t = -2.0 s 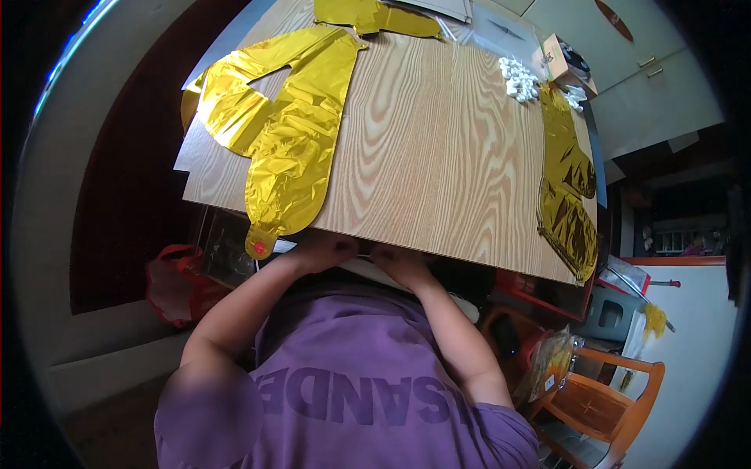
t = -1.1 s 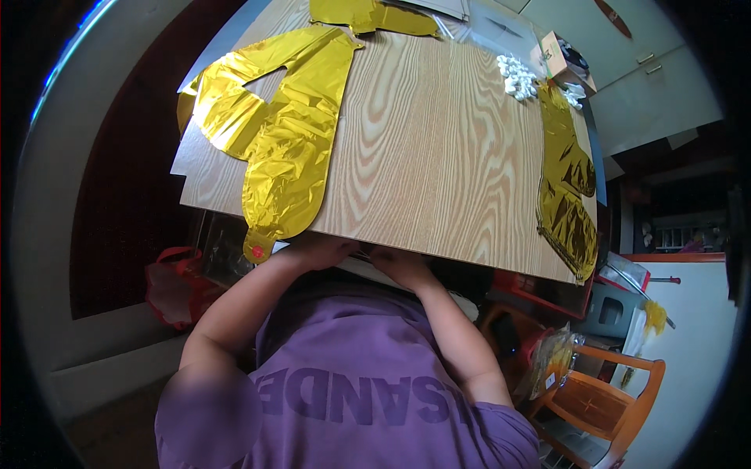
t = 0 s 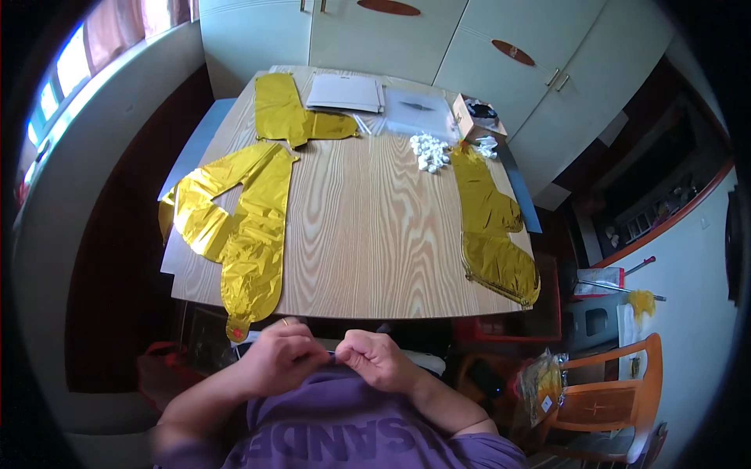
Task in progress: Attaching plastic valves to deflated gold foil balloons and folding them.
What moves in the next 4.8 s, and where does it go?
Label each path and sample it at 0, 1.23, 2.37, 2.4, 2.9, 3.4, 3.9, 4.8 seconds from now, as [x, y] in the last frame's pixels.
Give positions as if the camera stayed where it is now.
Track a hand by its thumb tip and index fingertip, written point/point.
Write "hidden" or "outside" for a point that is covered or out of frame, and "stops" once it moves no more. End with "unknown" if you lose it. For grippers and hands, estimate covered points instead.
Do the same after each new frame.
white ribbon: [332, 353] [348, 317] [342, 340] [338, 337] [331, 338] [317, 301] [321, 310] [319, 302]
left hand: [322, 364]/[324, 355] [338, 335]/[345, 327] [327, 347]/[337, 343] [331, 354]/[340, 349] [316, 337]/[328, 337] [312, 314]/[322, 302] [316, 325]/[321, 314] [314, 312]/[320, 303]
right hand: [340, 354]/[342, 359] [363, 313]/[367, 321] [337, 331]/[342, 326] [335, 324]/[341, 319] [338, 340]/[344, 342] [329, 366]/[332, 364] [339, 338]/[342, 338] [330, 350]/[335, 349]

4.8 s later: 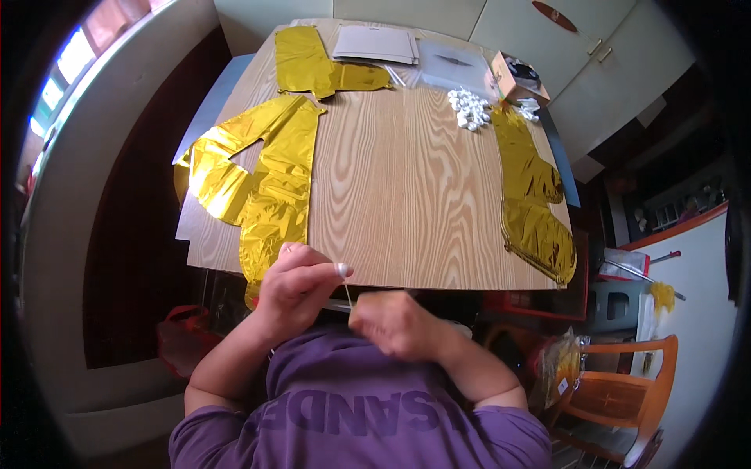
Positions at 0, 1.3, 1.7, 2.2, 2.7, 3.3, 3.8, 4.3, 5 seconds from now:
white ribbon: [343, 272] [379, 327] [346, 290] [378, 316] [358, 297] [350, 313] [350, 291] [361, 303] [346, 282]
left hand: [337, 282]/[344, 273] [364, 334]/[374, 333] [343, 305]/[350, 295] [367, 328]/[372, 324] [351, 306]/[354, 299] [340, 321]/[355, 314] [344, 302]/[355, 292] [358, 312]/[369, 304] [343, 292]/[358, 285]
right hand: [354, 325]/[359, 324] [375, 303]/[382, 300] [366, 314]/[371, 309] [371, 290]/[378, 289] [400, 262]/[402, 268] [354, 313]/[361, 315] [350, 328]/[359, 325] [358, 281]/[366, 279] [362, 280]/[358, 257]

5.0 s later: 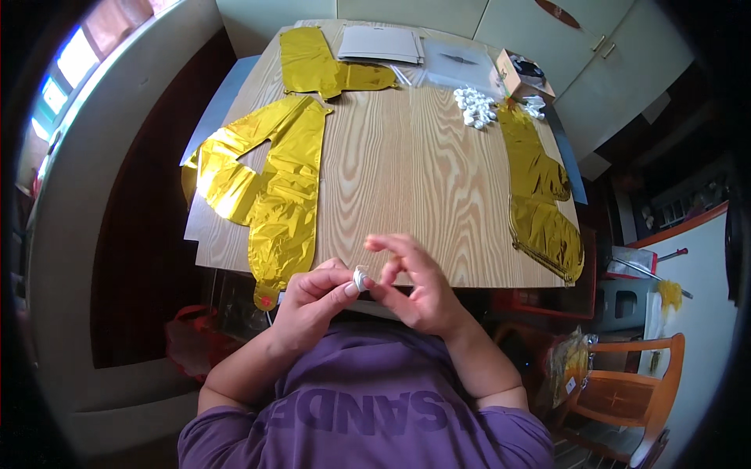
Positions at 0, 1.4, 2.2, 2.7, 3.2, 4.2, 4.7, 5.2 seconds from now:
white ribbon: [359, 279] [363, 292] [372, 310] [406, 273] [479, 130] hidden hidden hidden
left hand: [356, 288]/[371, 282] [355, 294]/[368, 299] [366, 310]/[374, 316] [377, 290]/[389, 286] [352, 319]/[353, 312] [281, 266]/[275, 257] [279, 250]/[275, 245] [247, 200]/[255, 211]
right hand: [375, 277]/[372, 254] [366, 293]/[366, 292] [382, 321]/[379, 305] [413, 274]/[416, 271] [483, 127]/[486, 129] [359, 287]/[359, 282] [313, 251]/[317, 246] [309, 301]/[299, 276]

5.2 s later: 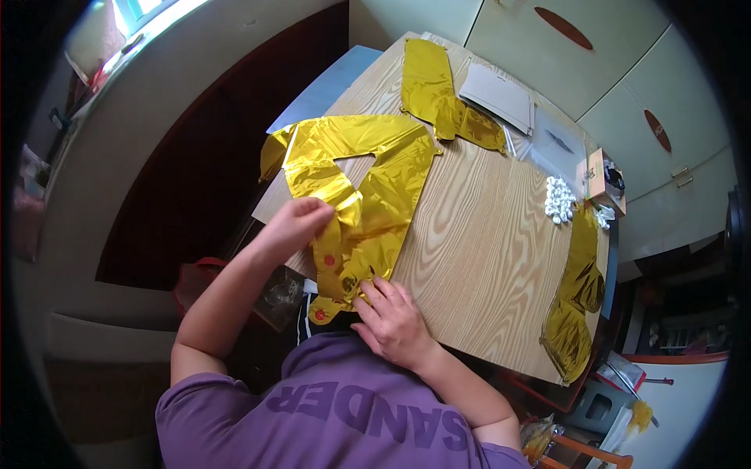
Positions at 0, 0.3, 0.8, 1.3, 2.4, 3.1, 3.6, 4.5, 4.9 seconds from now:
gold foil balloon with triangular hole: [378, 202] [383, 183] [350, 150] [364, 148] [113, 144] [439, 206] [476, 255] [420, 244] [420, 244]
left hand: [333, 209]/[335, 220] [374, 230]/[366, 166] [324, 122]/[307, 121] [375, 175]/[375, 157] [73, 136]/[68, 149] [486, 277]/[486, 256] [442, 260]/[449, 208] [568, 274]/[575, 253] [576, 273]/[578, 241]
right hand: [359, 326]/[360, 302] [375, 278]/[378, 262] [382, 252]/[393, 207] [390, 212]/[416, 165] [388, 213]/[408, 152] [528, 277]/[530, 266] [502, 307]/[513, 274] [579, 258]/[579, 259] [598, 280]/[597, 278]

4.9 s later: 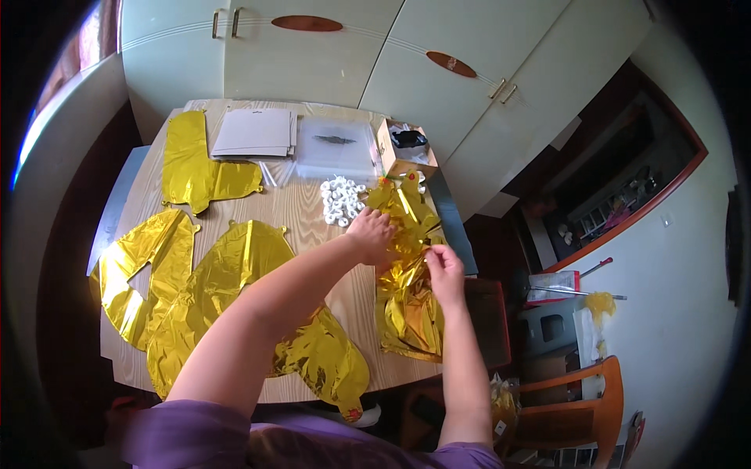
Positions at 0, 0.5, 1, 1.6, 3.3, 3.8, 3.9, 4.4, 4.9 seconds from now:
gold foil F-shaped balloon: [411, 270] [559, 331] [457, 309] [257, 284] [243, 287] stops
left hand: [400, 260]/[391, 226] [400, 254]/[389, 215] [350, 254]/[347, 237] [218, 319]/[213, 280] [201, 197]/[199, 200] [204, 216]/[210, 210] [205, 219]/[212, 211] [207, 188]/[200, 191] [202, 198]/[207, 171]
right hand: [429, 252]/[429, 250] [577, 343]/[587, 336] [477, 284]/[475, 277] [251, 259]/[258, 258] [245, 189]/[247, 187] [229, 204]/[235, 187] [229, 201]/[236, 185] [226, 199]/[224, 185] [223, 212]/[213, 206]

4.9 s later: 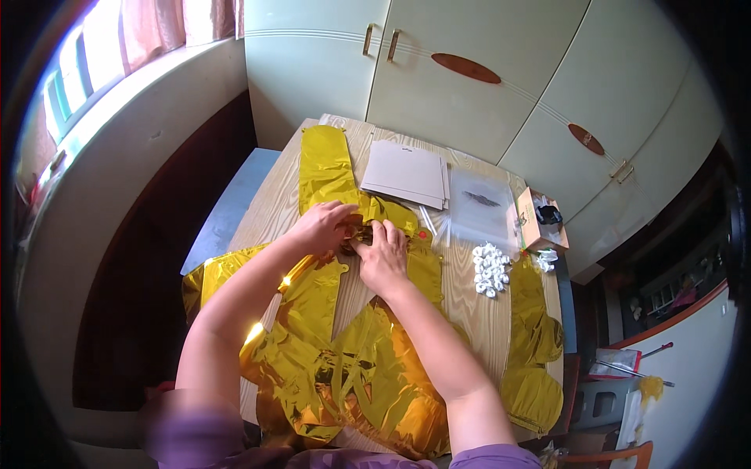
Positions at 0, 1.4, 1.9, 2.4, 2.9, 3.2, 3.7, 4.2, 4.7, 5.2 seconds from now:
gold foil L-shaped balloon: [344, 193] [333, 150] [232, 95] [385, 323] [468, 411] [405, 377] [390, 390] [399, 401] [411, 397] [418, 394]
left hand: [346, 234]/[356, 206] [313, 141]/[312, 146] [209, 90]/[206, 94] [379, 322]/[395, 287] [434, 267]/[444, 263] [367, 303]/[383, 288] [354, 375]/[371, 349] [356, 391]/[372, 363] [377, 396]/[393, 366] [381, 396]/[401, 366]
right hand: [368, 254]/[356, 243] [339, 242]/[350, 213] [331, 240]/[341, 208] [409, 311]/[408, 291] outside/[534, 444] [408, 442]/[407, 431] [369, 452]/[371, 438] [421, 453]/[411, 457] [456, 435]/[454, 438] [458, 443]/[462, 433]

